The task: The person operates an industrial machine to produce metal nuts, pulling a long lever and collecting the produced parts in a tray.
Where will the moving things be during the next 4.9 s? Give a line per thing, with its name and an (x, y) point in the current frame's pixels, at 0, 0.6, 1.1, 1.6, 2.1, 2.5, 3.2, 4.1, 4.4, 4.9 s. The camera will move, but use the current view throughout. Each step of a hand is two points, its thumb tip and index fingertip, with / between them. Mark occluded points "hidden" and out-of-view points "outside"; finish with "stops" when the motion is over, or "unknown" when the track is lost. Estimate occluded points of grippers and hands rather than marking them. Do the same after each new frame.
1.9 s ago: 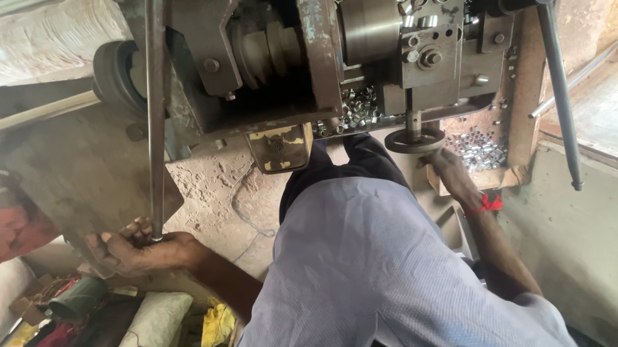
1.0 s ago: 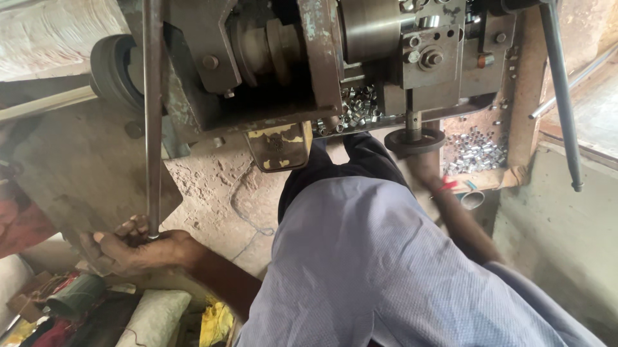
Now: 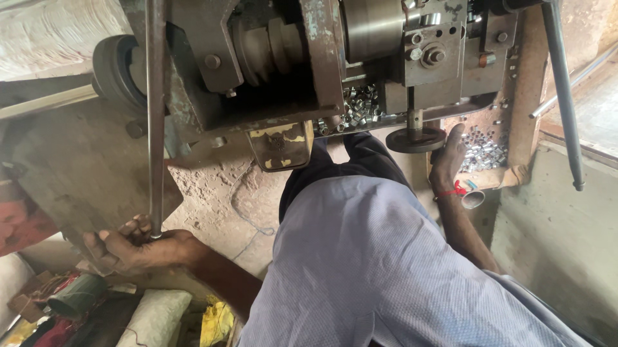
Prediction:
left hand: (107, 236)/(88, 230) (107, 236)/(89, 225) (110, 236)/(94, 232) (104, 235)/(88, 229) (107, 235)/(90, 228) (110, 237)/(92, 229) (126, 232)/(91, 236) (106, 238)/(81, 240) (116, 233)/(107, 225) (109, 236)/(90, 230)
right hand: (472, 107)/(427, 122) (421, 140)/(411, 143) (394, 137)/(385, 132) (391, 138)/(395, 125) (470, 113)/(429, 121) (476, 107)/(430, 125) (388, 156)/(383, 162) (392, 142)/(386, 141) (469, 116)/(430, 122) (476, 106)/(431, 130)

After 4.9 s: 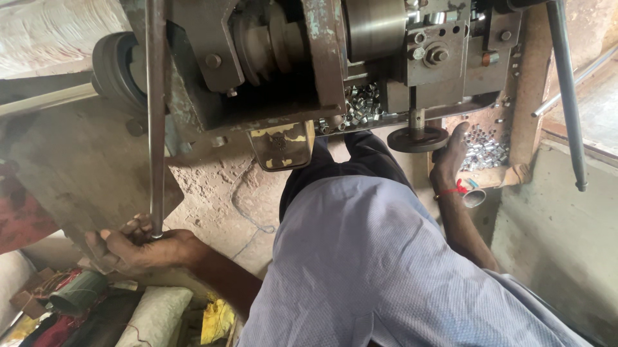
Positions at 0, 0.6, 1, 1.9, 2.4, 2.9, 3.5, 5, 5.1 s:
long steel lever: (156, 119) (163, 121) (169, 123) (157, 116) (158, 118) (155, 118) (164, 118) (154, 116) (154, 115)
left hand: (109, 235)/(90, 228) (109, 237)/(96, 221) (136, 236)/(111, 236) (107, 241)/(92, 229) (108, 237)/(92, 227) (106, 234)/(93, 223) (144, 228)/(118, 232) (108, 235)/(90, 228) (106, 235)/(89, 227)
right hand: (478, 106)/(432, 129) (421, 137)/(410, 143) (401, 129)/(389, 121) (464, 119)/(429, 121) (475, 106)/(428, 121) (391, 128)/(392, 130) (403, 129)/(397, 119) (477, 109)/(430, 124) (458, 122)/(425, 128)

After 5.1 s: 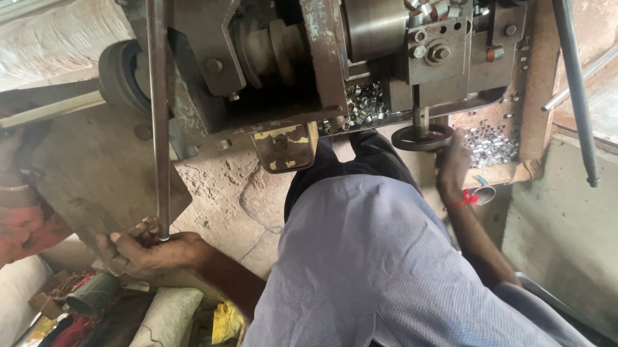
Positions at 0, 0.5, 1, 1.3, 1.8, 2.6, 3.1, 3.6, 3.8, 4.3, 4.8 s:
left hand: (117, 238)/(100, 231) (118, 237)/(102, 232) (119, 243)/(104, 234) (115, 239)/(98, 235) (124, 234)/(100, 242) (120, 243)/(104, 234) (135, 235)/(113, 234) (122, 244)/(106, 233) stops
right hand: (464, 118)/(430, 125) (411, 143)/(401, 153) (390, 136)/(384, 135) (424, 132)/(413, 122) (476, 109)/(440, 118) (393, 126)/(401, 117) (395, 144)/(393, 138) (402, 143)/(396, 142) (416, 130)/(412, 123) (478, 106)/(436, 116) (479, 108)/(438, 127)

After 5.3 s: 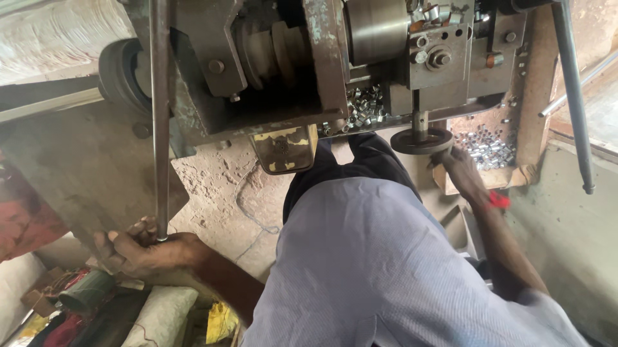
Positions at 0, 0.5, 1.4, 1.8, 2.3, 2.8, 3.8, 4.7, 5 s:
left hand: (116, 237)/(100, 230) (119, 243)/(108, 230) (113, 238)/(98, 230) (116, 237)/(99, 231) (115, 237)/(100, 229) (129, 243)/(112, 235) (116, 238)/(99, 229) stops
right hand: (423, 142)/(413, 145) (401, 138)/(396, 131) (479, 112)/(438, 119) (480, 108)/(434, 122) (408, 129)/(401, 130) (405, 134)/(396, 126) (476, 115)/(435, 118) (392, 134)/(400, 134) (405, 150)/(397, 152)

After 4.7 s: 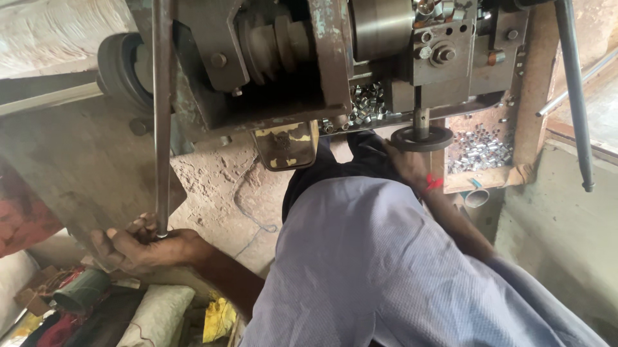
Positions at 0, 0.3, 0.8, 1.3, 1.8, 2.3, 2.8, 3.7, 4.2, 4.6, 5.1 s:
left hand: (113, 234)/(97, 226) (115, 236)/(97, 228) (112, 237)/(91, 236) (122, 233)/(106, 226) (126, 226)/(115, 222) (113, 237)/(101, 225) (123, 232)/(103, 228) (118, 236)/(101, 228) stops
right hand: (393, 131)/(400, 131) (405, 147)/(397, 149) (392, 143)/(384, 137) (415, 131)/(401, 141) (477, 107)/(434, 116) (399, 129)/(396, 132) (395, 146)/(390, 146) (411, 136)/(402, 135) (479, 112)/(441, 118) (463, 113)/(429, 131) (422, 142)/(412, 143)

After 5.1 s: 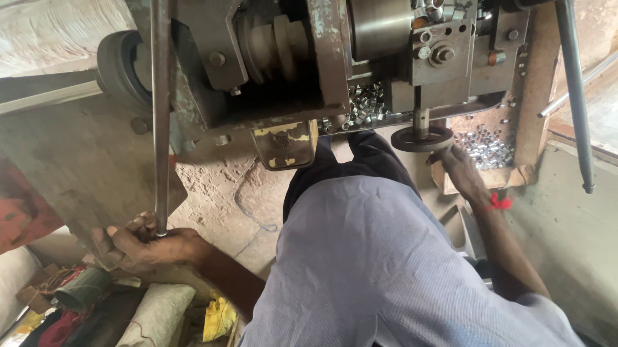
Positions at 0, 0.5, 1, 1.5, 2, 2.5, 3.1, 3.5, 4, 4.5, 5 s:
right hand: (421, 142)/(411, 143) (394, 134)/(390, 130) (406, 135)/(399, 132) (475, 110)/(434, 121) (476, 109)/(434, 127) (423, 134)/(414, 133) (391, 138)/(389, 136) (397, 138)/(396, 138) (476, 111)/(437, 119) (474, 111)/(435, 129) (421, 138)/(411, 137)

